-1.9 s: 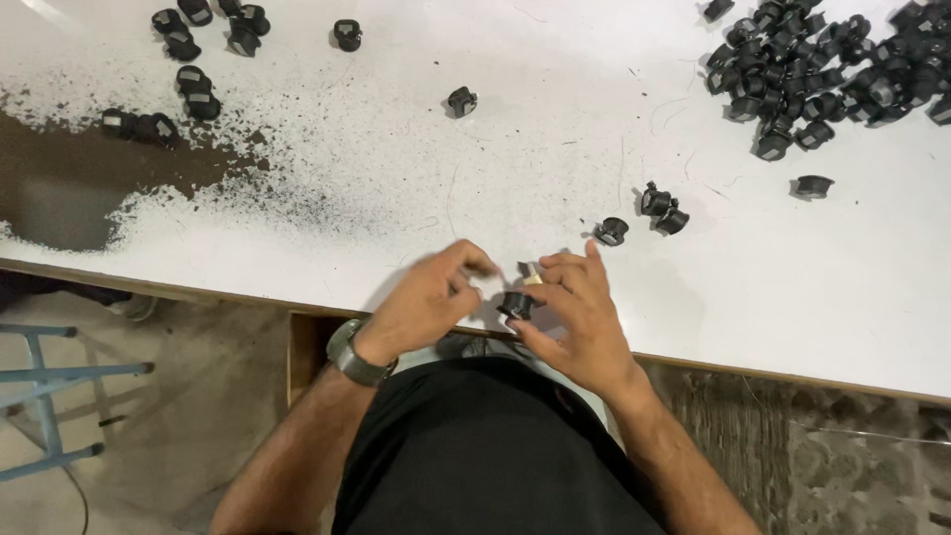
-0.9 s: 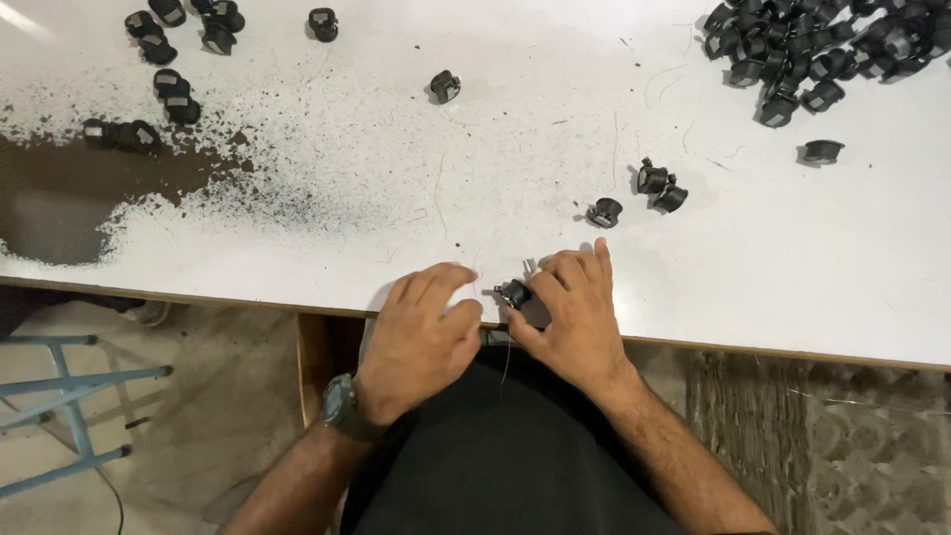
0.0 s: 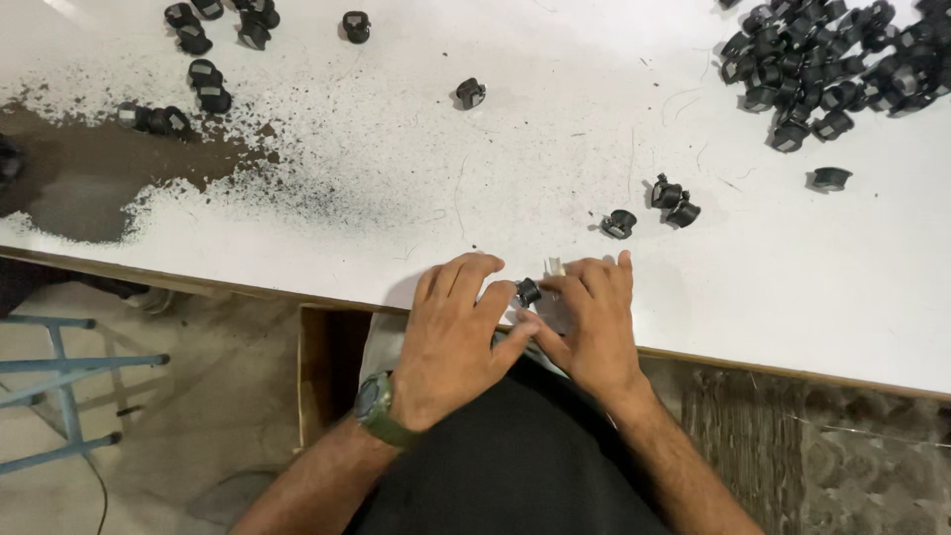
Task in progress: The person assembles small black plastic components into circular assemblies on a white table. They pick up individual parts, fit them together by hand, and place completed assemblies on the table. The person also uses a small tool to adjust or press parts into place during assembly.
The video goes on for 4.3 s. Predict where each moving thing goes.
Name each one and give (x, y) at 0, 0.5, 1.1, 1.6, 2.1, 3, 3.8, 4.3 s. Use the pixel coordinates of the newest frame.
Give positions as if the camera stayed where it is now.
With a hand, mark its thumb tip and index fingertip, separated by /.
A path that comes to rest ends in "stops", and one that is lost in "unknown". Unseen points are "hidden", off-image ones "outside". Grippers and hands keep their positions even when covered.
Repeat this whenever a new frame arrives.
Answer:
small blade tool with taped handle: (554, 269) (541, 330) (539, 333) (552, 345) (568, 337) (564, 305) (555, 349) (577, 316)
small black plastic bobbin: (528, 291) (521, 299) (531, 311) (547, 322) (570, 325) (551, 329) (550, 324) (577, 302)
left hand: (530, 329)/(508, 291) (504, 321)/(501, 311) (520, 331)/(518, 327) (528, 340)/(530, 334) (546, 344)/(546, 337) (534, 345)/(534, 329) (529, 336)/(518, 337) (563, 317)/(553, 316)
right hand: (531, 314)/(547, 286) (531, 334)/(537, 318) (533, 346)/(538, 332) (548, 359)/(553, 355) (569, 353)/(565, 345) (541, 346)/(553, 317) (549, 356)/(558, 342) (575, 322)/(582, 311)

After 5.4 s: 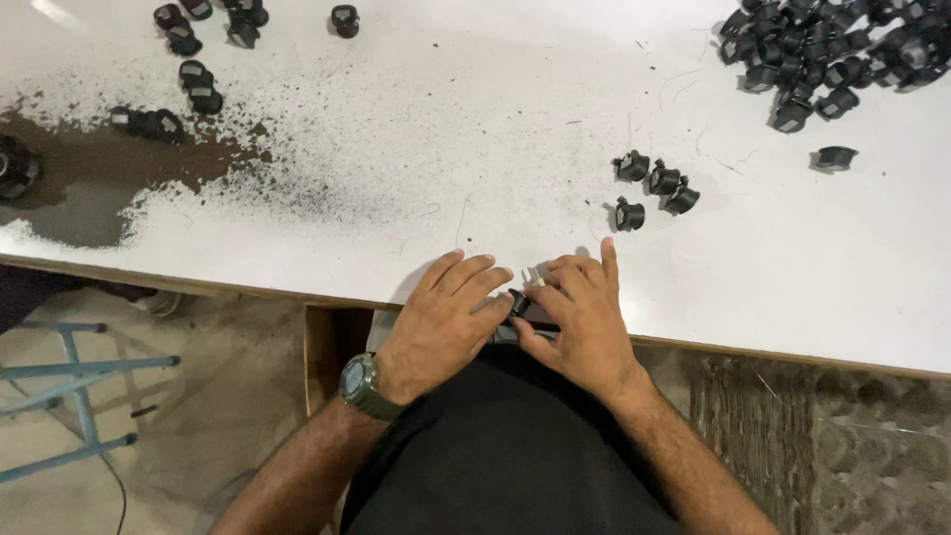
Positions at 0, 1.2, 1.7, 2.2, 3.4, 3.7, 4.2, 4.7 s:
small blade tool with taped handle: (535, 276) (532, 301) (549, 319) (539, 302) (550, 275) (536, 277) (546, 299) (534, 301)
small black plastic bobbin: (519, 303) (523, 278) (532, 280) (532, 277) (533, 288) (523, 297) (522, 290) (523, 283)
left hand: (495, 319)/(505, 298) (509, 308)/(509, 303) (514, 304)/(515, 296) (518, 303)/(518, 297) (502, 316)/(503, 303) (505, 299)/(503, 291) (503, 311)/(491, 310) (507, 307)/(496, 308)
right hand: (520, 325)/(526, 291) (532, 317)/(536, 303) (540, 319)/(545, 307) (541, 314)/(538, 305) (528, 313)/(540, 286) (522, 320)/(531, 293) (533, 319)/(534, 306) (532, 318)/(534, 306)

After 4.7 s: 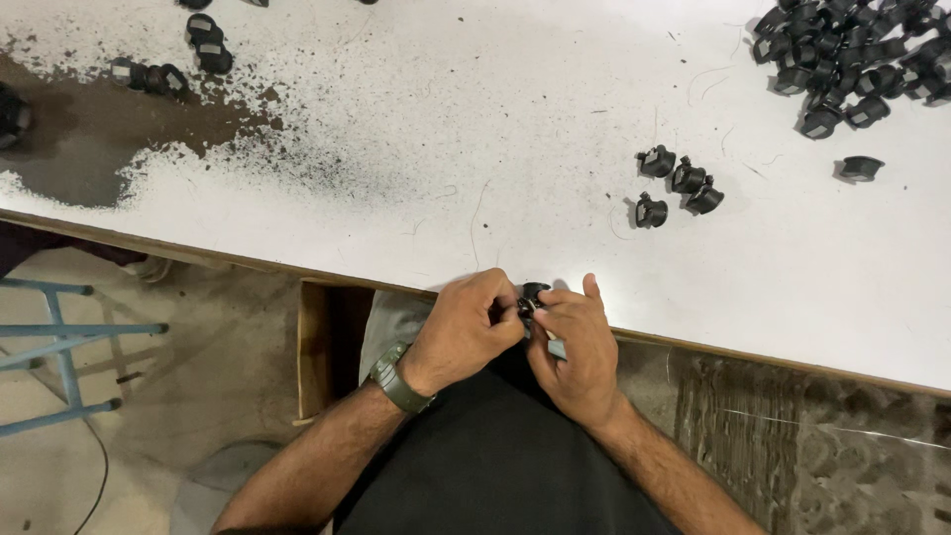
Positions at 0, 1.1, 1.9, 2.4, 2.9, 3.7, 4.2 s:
small blade tool with taped handle: (538, 309) (774, 264) (481, 275) (574, 269) (578, 272) (356, 290) (623, 287)
pair of black plastic bobbins: (695, 189) (833, 100) hidden hidden hidden hidden hidden
bunch of black plastic bobbins: (202, 42) (202, 42) (202, 42) outside outside outside outside
round black stator with metal hub: hidden hidden outside outside outside (311, 152) (415, 198)
round black stator with metal hub: hidden hidden (27, 119) (27, 119) (27, 119) (330, 164) (428, 210)
left hand: (509, 313)/(499, 313) (844, 120)/(870, 12) (250, 140)/(134, 62) outside outside (349, 175)/(301, 87) (449, 245)/(419, 121)
right hand: (534, 325)/(539, 316) (762, 275)/(771, 273) (487, 287)/(480, 275) (572, 276)/(576, 273) (573, 275)/(580, 269) (361, 292)/(357, 274) (619, 301)/(635, 293)

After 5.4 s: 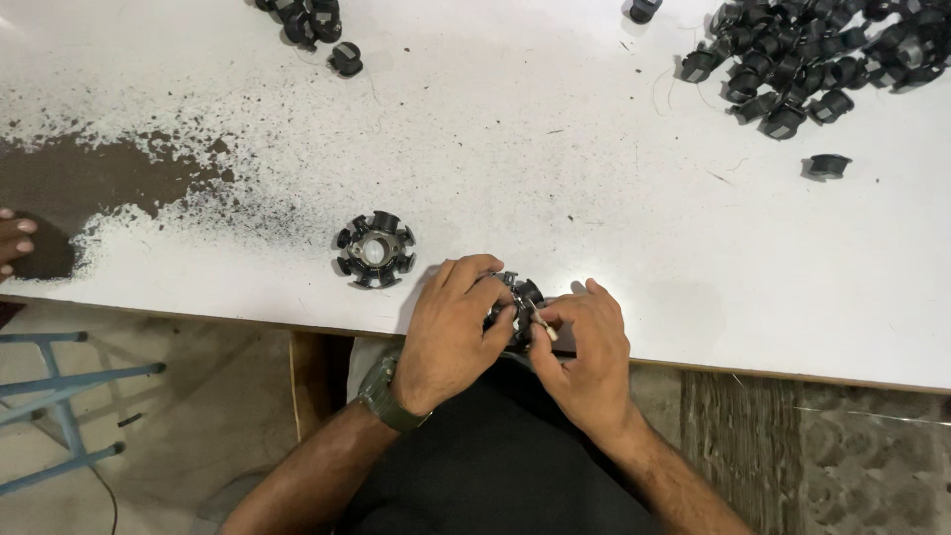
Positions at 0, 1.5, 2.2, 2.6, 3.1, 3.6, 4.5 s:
small blade tool with taped handle: (544, 324) (539, 324) (549, 321) (543, 328) (545, 335) (532, 315) (619, 262)
round black stator with metal hub: (513, 309) (510, 309) (518, 316) (516, 319) (518, 321) (525, 321) (604, 274)
left hand: (510, 313)/(504, 301) (510, 309)/(502, 307) (506, 314)/(504, 298) (501, 301)/(500, 291) (499, 311)/(496, 303) (502, 318)/(497, 310) (424, 262)/(352, 193)
right hand: (537, 326)/(545, 315) (530, 323)/(535, 314) (536, 316)/(545, 306) (532, 331)/(538, 316) (532, 333)/(539, 322) (526, 326)/(533, 319) (609, 264)/(617, 259)

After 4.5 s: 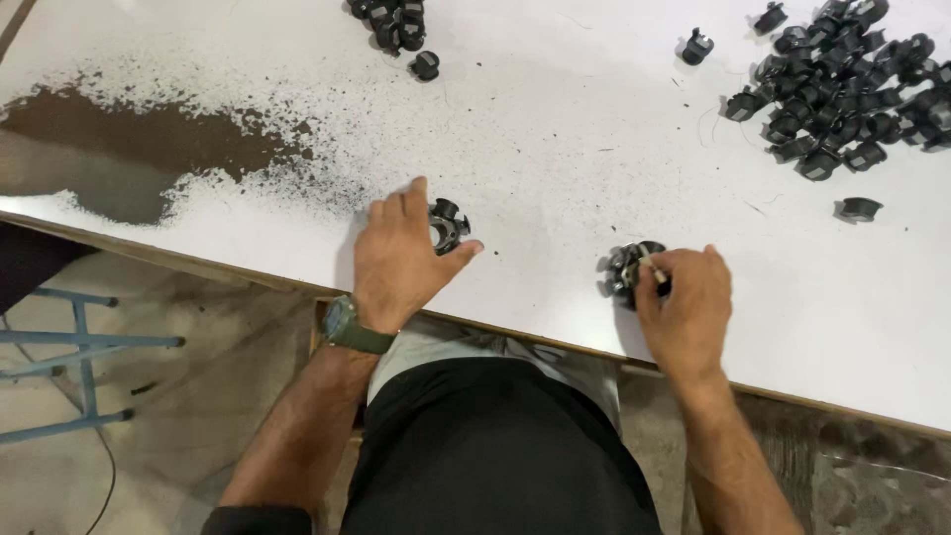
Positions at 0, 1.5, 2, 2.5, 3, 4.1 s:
small blade tool with taped handle: (652, 267) (532, 289) (536, 286) (534, 288) (543, 289) (529, 290)
round black stator with metal hub: (637, 275) (696, 244) stops
round black stator with metal hub: (438, 229) (503, 279) stops
left hand: (471, 247)/(417, 176) (499, 281)/(498, 268) (507, 280)/(502, 279) (505, 284)/(505, 273) (514, 278)/(511, 269) (504, 281)/(498, 277)
right hand: (642, 270)/(651, 264) (523, 292)/(527, 273) (524, 288)/(530, 274) (525, 287)/(530, 272) (534, 290)/(541, 277) (523, 293)/(524, 281)

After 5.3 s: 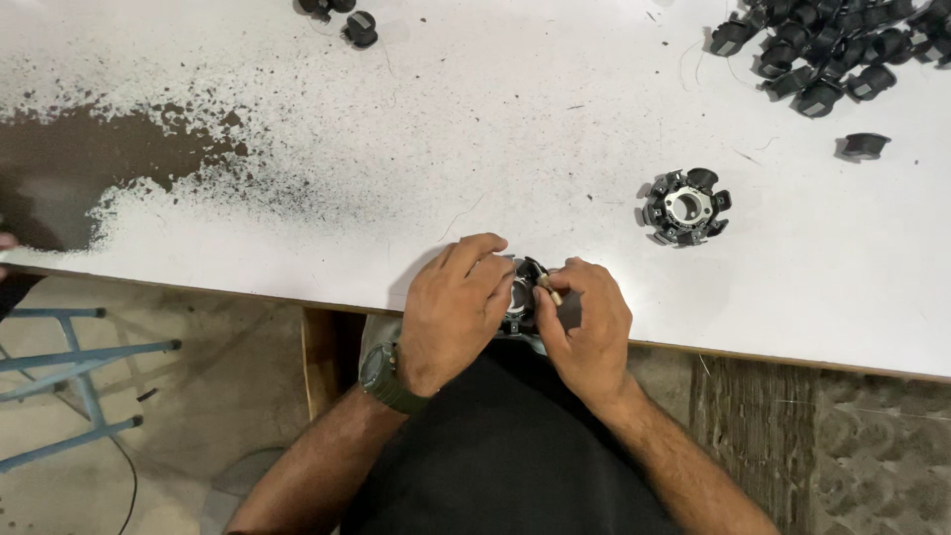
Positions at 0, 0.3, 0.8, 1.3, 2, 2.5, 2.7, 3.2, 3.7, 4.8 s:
small blade tool with taped handle: (551, 293) (547, 290) (549, 313) (546, 312) (546, 310) (532, 299) (547, 305) (703, 255) (657, 274) (524, 287)
round black stator with metal hub: (519, 294) (519, 295) (523, 302) (525, 301) (525, 302) (524, 302) (532, 306) (677, 253) stops
round black stator with metal hub: hidden (415, 162) (415, 162) (415, 162) (415, 162) (415, 162) (415, 162) (450, 185) (487, 272) (487, 270)
left hand: (509, 280)/(504, 262) (503, 290)/(502, 278) (507, 290)/(509, 271) (506, 292)/(506, 277) (502, 293)/(501, 283) (499, 299)/(499, 285) (502, 290)/(497, 284) (476, 214)/(438, 138) (506, 296)/(484, 244) (485, 271)/(483, 257)
right hand: (540, 289)/(552, 280) (537, 287)/(547, 278) (537, 311)/(542, 300) (534, 310)/(541, 298) (534, 311)/(542, 299) (530, 309)/(536, 302) (546, 315)/(551, 309) (694, 255)/(711, 249) (649, 279)/(672, 271) (515, 290)/(517, 273)

